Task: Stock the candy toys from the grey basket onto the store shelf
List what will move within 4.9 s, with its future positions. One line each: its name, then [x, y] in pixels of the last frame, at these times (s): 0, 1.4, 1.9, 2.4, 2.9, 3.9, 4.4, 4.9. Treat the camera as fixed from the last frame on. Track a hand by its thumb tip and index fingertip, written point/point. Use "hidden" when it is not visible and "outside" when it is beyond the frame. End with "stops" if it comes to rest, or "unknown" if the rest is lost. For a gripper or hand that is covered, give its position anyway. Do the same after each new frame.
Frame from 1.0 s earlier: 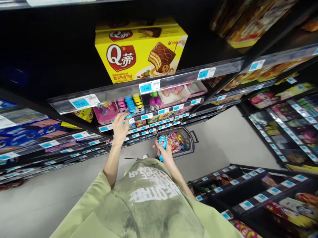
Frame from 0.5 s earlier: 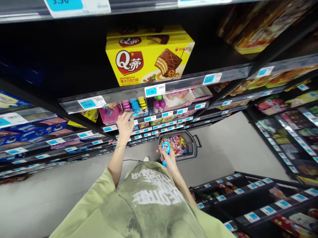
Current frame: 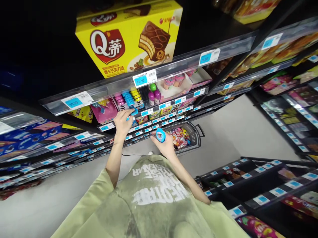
blue round candy toy: [160, 136] [137, 110] [136, 109] [132, 107] [134, 107] [189, 171] [197, 173] [203, 167]
left hand: [131, 114]/[134, 110] [124, 121]/[129, 117] [128, 117]/[130, 116] [126, 118]/[130, 115] [126, 118]/[130, 116] [129, 116]/[128, 113] [131, 116]/[129, 111] [130, 112]/[127, 109]
right hand: [152, 136]/[151, 134] [142, 109]/[135, 108] [135, 109]/[135, 106] [134, 108]/[129, 107] [128, 109]/[132, 107] [181, 167]/[183, 174] [191, 166]/[190, 174] [196, 161]/[196, 167]

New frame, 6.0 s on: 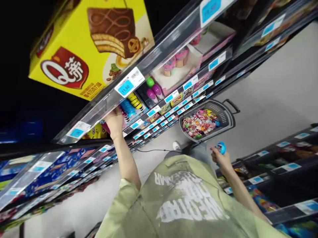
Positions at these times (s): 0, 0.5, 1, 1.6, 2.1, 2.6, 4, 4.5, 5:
yellow round candy toy: [139, 106] [139, 106] [139, 106] [139, 111] [140, 109] [139, 110] [145, 111] [143, 110] [142, 108]
right hand: [209, 144]/[211, 149] [212, 147]/[212, 152] [214, 145]/[214, 151] [210, 147]/[212, 151] [211, 147]/[212, 152] [208, 145]/[213, 153] [132, 94]/[129, 93] unknown

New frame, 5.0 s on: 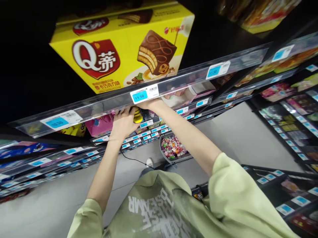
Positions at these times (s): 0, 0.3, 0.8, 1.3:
yellow round candy toy: [138, 117] [144, 119] [147, 117] [142, 109]
left hand: [138, 119]/[137, 109] [137, 118]/[134, 107] [145, 136]/[144, 125] [142, 130]/[141, 118]

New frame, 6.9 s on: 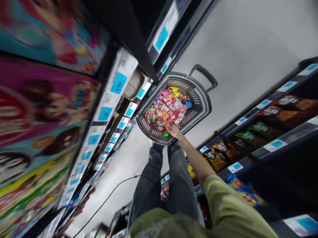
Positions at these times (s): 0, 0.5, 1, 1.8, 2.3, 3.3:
red and pink candy toy: [168, 126] [180, 200] hidden hidden hidden hidden
right hand: [166, 126]/[167, 125] [189, 198]/[176, 184] unknown

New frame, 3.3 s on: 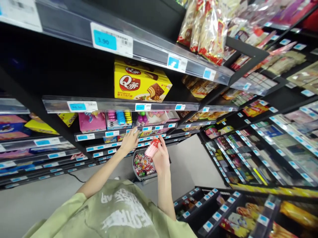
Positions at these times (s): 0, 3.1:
left hand: [135, 138]/[138, 131] [136, 136]/[140, 125]
right hand: [158, 144]/[159, 138] [138, 110]/[140, 109]

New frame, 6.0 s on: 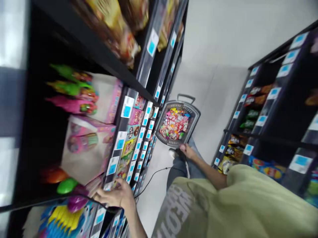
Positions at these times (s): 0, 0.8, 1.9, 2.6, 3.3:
red and pink candy toy: hidden [162, 231] outside outside outside
right hand: [181, 148]/[183, 146] outside/[163, 218] outside outside outside

